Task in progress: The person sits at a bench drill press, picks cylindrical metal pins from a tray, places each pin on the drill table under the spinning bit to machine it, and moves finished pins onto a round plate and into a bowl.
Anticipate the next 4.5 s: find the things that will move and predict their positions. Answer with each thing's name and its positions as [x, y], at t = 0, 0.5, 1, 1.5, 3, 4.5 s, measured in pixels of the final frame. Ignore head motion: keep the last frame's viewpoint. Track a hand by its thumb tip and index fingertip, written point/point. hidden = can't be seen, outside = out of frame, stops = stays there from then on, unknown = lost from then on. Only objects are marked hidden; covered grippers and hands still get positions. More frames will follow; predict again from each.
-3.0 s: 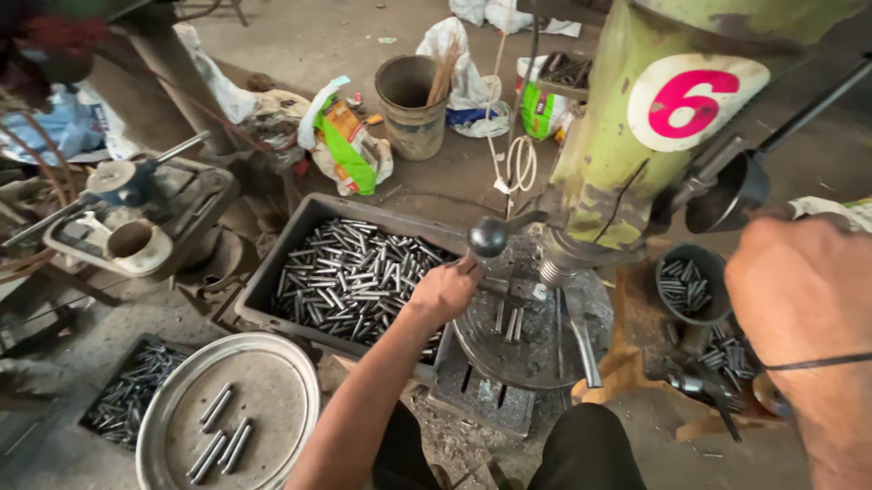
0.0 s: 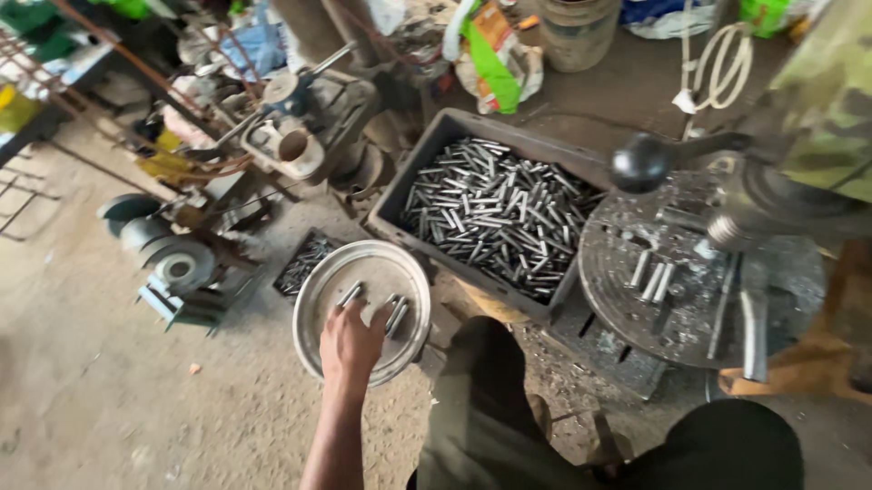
short steel pin: hidden [349, 306] [469, 285] [628, 257] [633, 265] [636, 265]
short steel pin: hidden [359, 304] [477, 286] [638, 261] [646, 269] [646, 269]
left hand: [384, 309]/[365, 303] [365, 314]/[351, 307] [449, 267]/[443, 261] [617, 252]/[606, 251] [631, 302]/[629, 274] [710, 361]/[727, 327]

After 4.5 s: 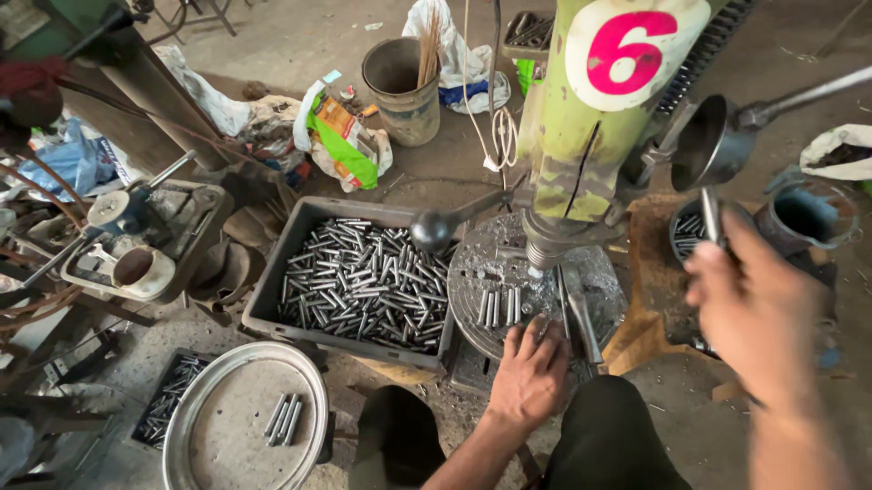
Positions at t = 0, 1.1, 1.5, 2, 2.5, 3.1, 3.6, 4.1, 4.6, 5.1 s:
thick steel bar with flattened end: [582, 320] [764, 349] [650, 314] [670, 313] [608, 301] [584, 318] stops
thin steel punch rod: [563, 302] [578, 289] [568, 285] [573, 287] [564, 293] [557, 314] stops
short steel pin: [482, 308] [482, 308] [482, 308] [482, 308] [482, 308] [463, 292] [486, 276] hidden hidden hidden
left hand: [563, 371]/[565, 338] [628, 323]/[634, 305] [615, 305]/[612, 293] [627, 309]/[631, 299] [561, 374]/[574, 352] [455, 306]/[446, 303] [476, 285]/[480, 276] [535, 313]/[499, 254] [534, 308]/[517, 276] [536, 306]/[520, 282]
right hand: [711, 264]/[722, 240] [672, 364]/[679, 357] [638, 347]/[651, 325] [629, 342]/[632, 334] [604, 339]/[610, 313] [622, 355]/[622, 345] [622, 370]/[623, 359] [631, 347]/[634, 334] [745, 175]/[785, 154] [718, 228]/[718, 189]

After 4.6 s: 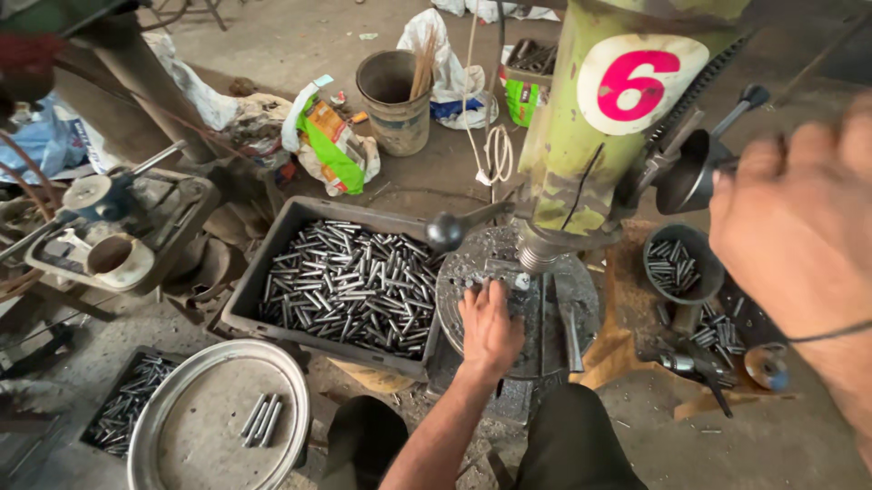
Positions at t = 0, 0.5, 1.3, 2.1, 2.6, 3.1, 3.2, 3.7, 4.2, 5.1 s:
left hand: [515, 320]/[501, 288] [517, 319]/[504, 295] [485, 405]/[474, 395] [475, 400]/[466, 392] [481, 405]/[472, 399] [483, 405]/[474, 401] stops
right hand: [720, 207]/[755, 190] [692, 254]/[693, 218] [688, 269]/[683, 264] [690, 285]/[693, 271] [687, 268]/[690, 215] [680, 267]/[682, 213] [679, 266]/[682, 215] [682, 263]/[691, 221] [680, 260]/[689, 220] [681, 255]/[692, 228]

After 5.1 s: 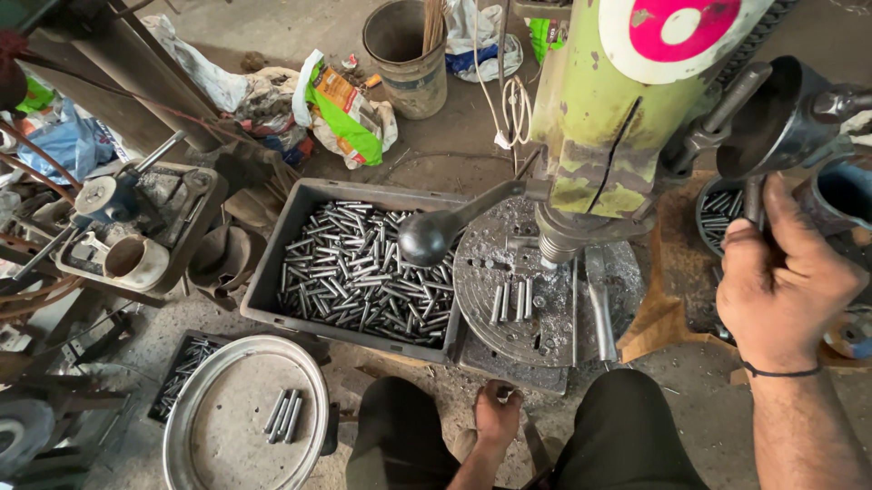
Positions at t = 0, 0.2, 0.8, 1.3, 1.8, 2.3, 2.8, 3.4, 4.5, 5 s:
thick steel bar with flattened end: [599, 313] [599, 313] [599, 313] [599, 313] [615, 317] [714, 334] [669, 300] [711, 304] [598, 316] [598, 316]
thin steel punch rod: [574, 310] [574, 310] [574, 310] [574, 310] [596, 297] [597, 294] [595, 273] [603, 274] [576, 310] [576, 310]
short steel pin: [496, 304] [496, 304] [496, 304] [496, 304] [496, 304] [496, 304] [496, 304] [496, 304] [496, 304] [489, 263]
left hand: [521, 386]/[511, 379] [520, 386]/[512, 380] [521, 389]/[513, 377] [556, 391]/[555, 356] [600, 383]/[620, 363] [642, 355]/[665, 337] [646, 301]/[644, 285] [677, 328]/[685, 313] [481, 302]/[457, 292] [478, 277]/[475, 274]
right hand: [749, 221]/[765, 188] [750, 220]/[764, 186] [744, 210]/[756, 178] [815, 286]/[785, 250] [640, 346]/[628, 325] [691, 377]/[681, 358] [664, 343]/[681, 318] [678, 330]/[673, 330] [642, 336]/[641, 319] [640, 336]/[632, 325]

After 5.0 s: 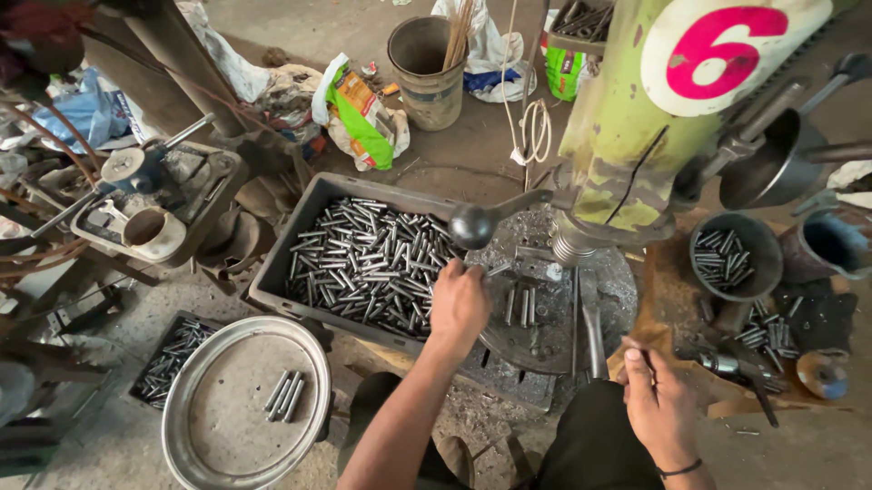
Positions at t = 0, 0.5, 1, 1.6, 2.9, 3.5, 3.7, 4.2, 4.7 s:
left hand: [482, 284]/[479, 281] [503, 284]/[511, 251] [526, 244]/[536, 232] [465, 261]/[474, 243] [506, 265]/[536, 243] [545, 314]/[524, 260] [534, 329]/[514, 291] [513, 396]/[505, 374] [513, 391]/[507, 378]
right hand: [633, 354]/[625, 344] [653, 348]/[641, 340] [661, 341]/[660, 328] [665, 367]/[666, 356] [767, 196]/[836, 159] [753, 256]/[774, 210] [755, 263]/[771, 215] [751, 267]/[764, 215] [747, 260]/[762, 220]

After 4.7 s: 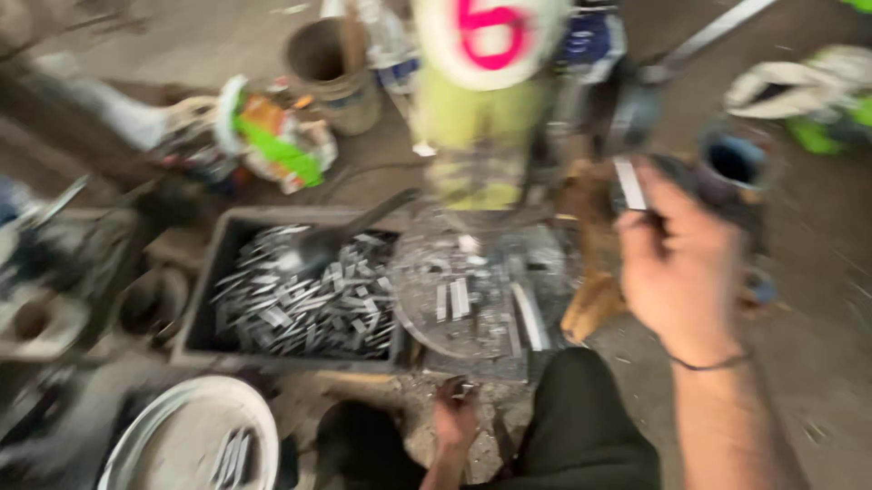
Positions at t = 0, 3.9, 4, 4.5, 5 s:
drill press feed handle with spokes: [629, 112] hidden hidden [575, 132] [585, 130]
left hand: [477, 378]/[469, 366] [500, 394]/[493, 386] [483, 387]/[476, 378] [482, 393]/[474, 376] [512, 355]/[518, 331]

